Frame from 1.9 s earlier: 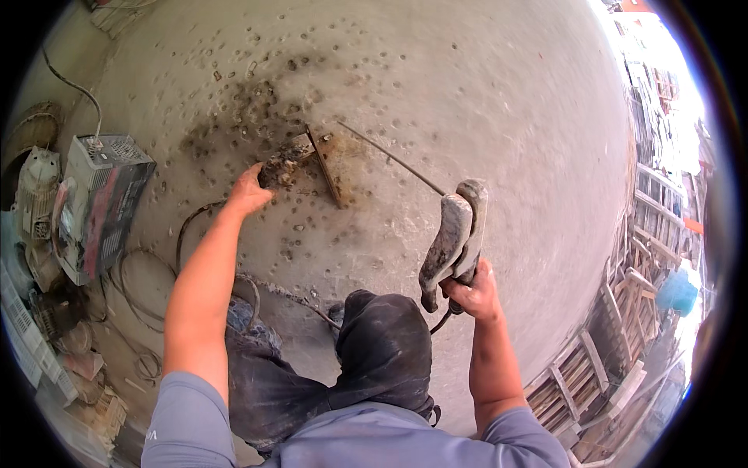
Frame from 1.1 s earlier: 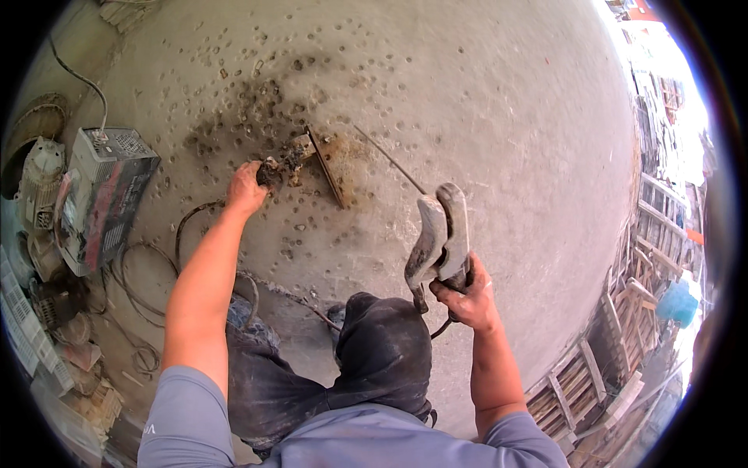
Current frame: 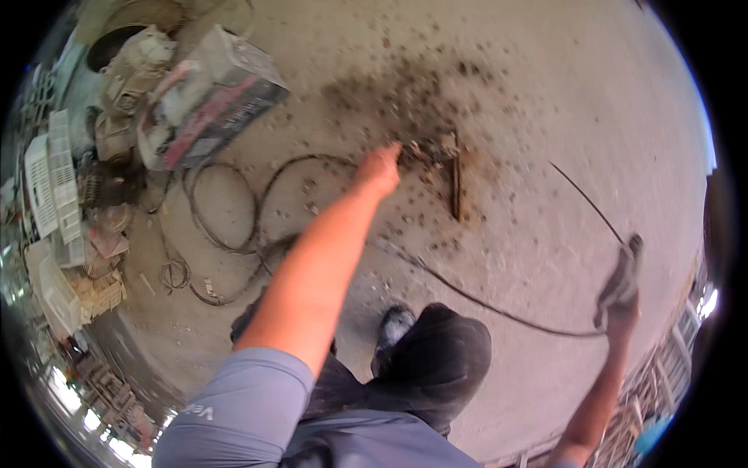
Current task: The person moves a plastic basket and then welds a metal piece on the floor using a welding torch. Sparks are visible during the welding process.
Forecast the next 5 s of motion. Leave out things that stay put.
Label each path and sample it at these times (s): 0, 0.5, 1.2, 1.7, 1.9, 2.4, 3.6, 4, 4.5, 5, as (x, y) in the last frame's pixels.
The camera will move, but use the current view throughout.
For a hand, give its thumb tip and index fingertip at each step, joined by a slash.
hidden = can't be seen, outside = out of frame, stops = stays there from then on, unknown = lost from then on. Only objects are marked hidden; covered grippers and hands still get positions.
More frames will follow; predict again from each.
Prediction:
welding electrode holder with rod: (622, 281) (644, 293) (562, 271) (564, 278) (561, 281) (552, 258) (542, 233) (546, 244) (554, 251) (547, 267)
rusty metal ground clamp: (411, 153) (402, 152) (418, 142) (430, 145) (428, 150) (423, 148) (416, 144) (416, 157) (435, 139) (431, 174)
left hand: (390, 165)/(396, 147) (387, 163)/(393, 150) (374, 154)/(385, 132) (377, 153)/(390, 133) (373, 157)/(386, 136) (373, 159)/(384, 138) (375, 160)/(378, 140) (378, 169)/(379, 144) (400, 155)/(387, 134) (404, 168)/(395, 161)
right hand: (613, 304)/(629, 284) (628, 313)/(637, 302) (549, 308)/(567, 282) (547, 313)/(563, 292) (545, 315)/(562, 293) (541, 298)/(560, 276) (535, 282)/(560, 255) (537, 289)/(561, 264) (541, 296)/(563, 273) (534, 308)/(556, 286)

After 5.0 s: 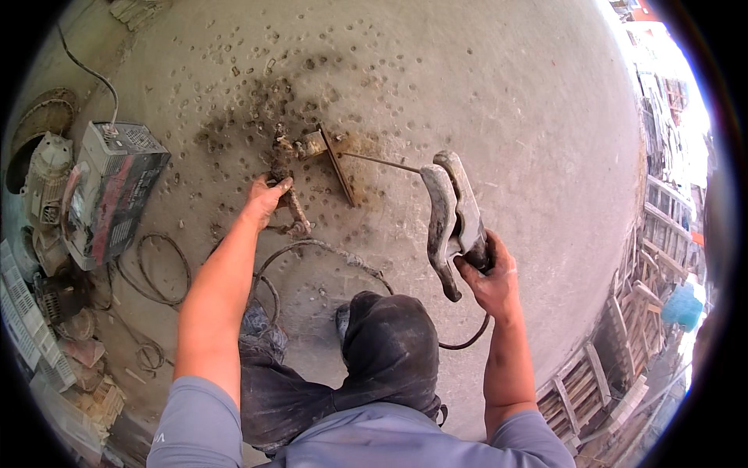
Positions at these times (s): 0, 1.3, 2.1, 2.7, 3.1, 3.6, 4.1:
welding electrode holder with rod: (456, 215) (419, 220) (437, 220) (412, 218) (398, 213) (398, 212) (401, 207)
rusty metal ground clamp: (284, 181) (298, 179) (325, 210) stops
left hand: (291, 179)/(284, 176) (302, 180)/(284, 171) (200, 210)/(190, 194) (300, 181)/(278, 140) (326, 167)/(303, 124) (334, 170)/(311, 125) (336, 167)/(312, 124)
right hand: (459, 260)/(475, 229) (437, 261)/(451, 226) (445, 259)/(459, 224) (428, 259)/(443, 221) (417, 256)/(429, 219) (413, 252)/(425, 217) (417, 247)/(429, 212)

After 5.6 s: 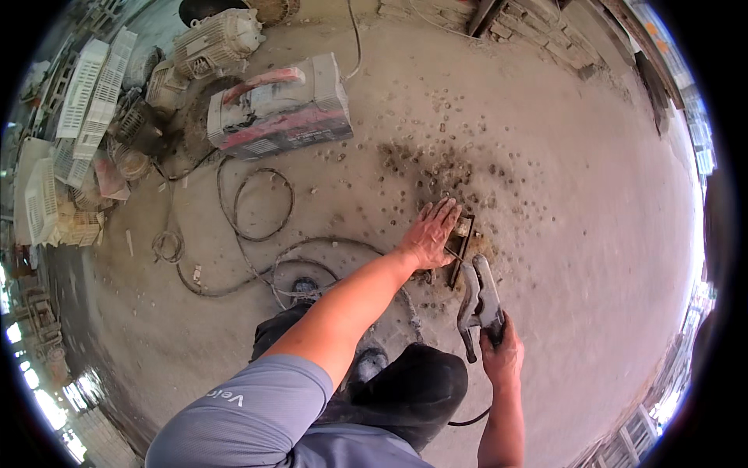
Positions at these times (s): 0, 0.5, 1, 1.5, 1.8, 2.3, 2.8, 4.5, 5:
welding electrode holder with rod: (482, 301) (483, 297) (484, 297) (478, 297) (472, 295) (478, 297) (471, 295) (475, 271) (472, 263)
right hand: (485, 332)/(502, 310) (488, 328)/(504, 307) (489, 328)/(506, 305) (484, 329)/(500, 306) (481, 329)/(496, 305) (486, 335)/(502, 310) (482, 332)/(497, 306) (492, 309)/(502, 275) (494, 300)/(502, 266)

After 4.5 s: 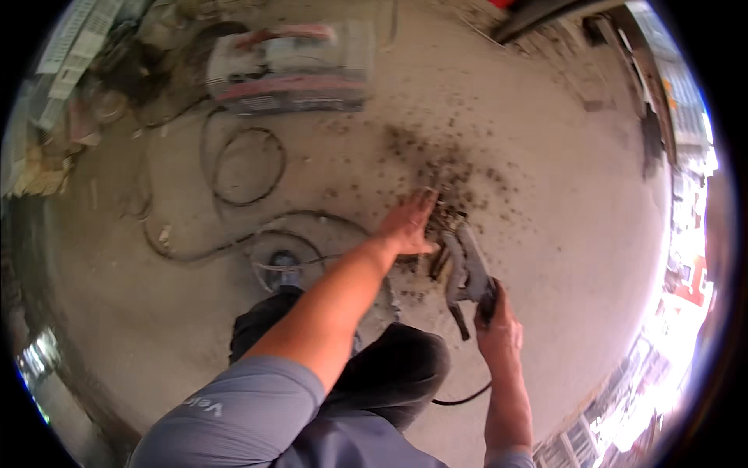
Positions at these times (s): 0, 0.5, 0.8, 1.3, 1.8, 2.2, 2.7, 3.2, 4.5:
left hand: (429, 246)/(427, 190) (426, 238)/(417, 181) (423, 238)/(412, 180) (425, 245)/(421, 186) (443, 245)/(446, 186) (445, 246)/(444, 186) (448, 246)/(443, 185) (444, 246)/(441, 184) (441, 249)/(441, 190)

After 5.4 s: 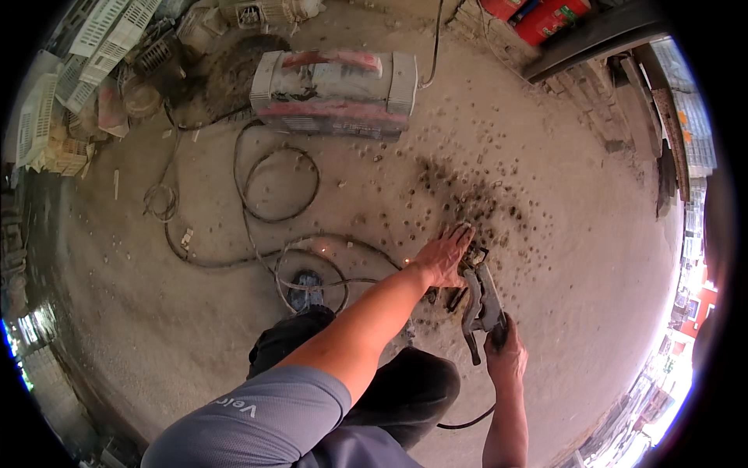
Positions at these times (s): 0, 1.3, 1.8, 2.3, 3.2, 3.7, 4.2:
welding electrode holder with rod: (484, 304) (487, 306) (483, 309) (504, 334) (496, 336) (499, 336) (490, 338)
left hand: (465, 283)/(471, 226) (464, 280)/(470, 223) (458, 285)/(471, 230) (461, 282)/(465, 228) (455, 288)/(469, 240) (462, 300)/(483, 254) (465, 299)/(482, 251)
right hand: (492, 336)/(507, 312) (496, 337)/(508, 313) (491, 343)/(503, 318) (495, 362)/(513, 346) (485, 365)/(505, 349) stops

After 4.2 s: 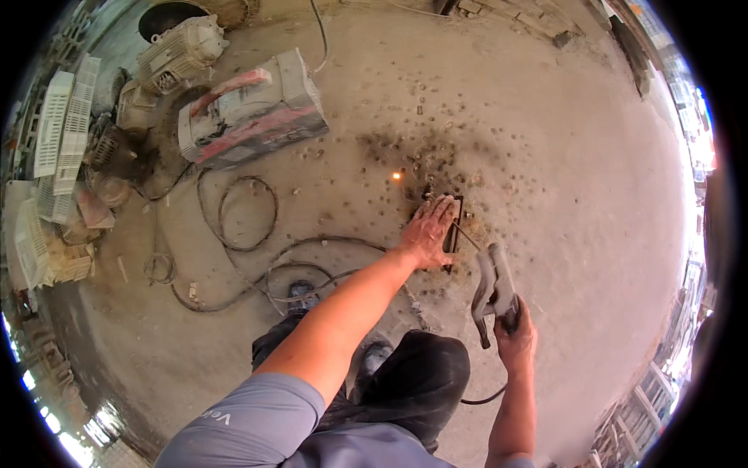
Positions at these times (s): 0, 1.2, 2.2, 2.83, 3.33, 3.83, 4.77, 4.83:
welding electrode holder with rod: (496, 288) (499, 289) (508, 287) (505, 285) (534, 297) (511, 297) (505, 286) (504, 284)
left hand: (456, 256)/(454, 200) (446, 251)/(438, 193) (459, 253)/(447, 200) (460, 255)/(454, 197) (450, 247)/(445, 192) (430, 240)/(423, 188) (451, 256)/(454, 203) (451, 256)/(455, 203)
right hand: (503, 318)/(518, 296) (495, 322)/(515, 301) (501, 316)/(515, 294) (506, 321)/(518, 298) (518, 324)/(536, 311) (500, 326)/(519, 310) (496, 315)/(513, 296) (497, 315)/(514, 296)

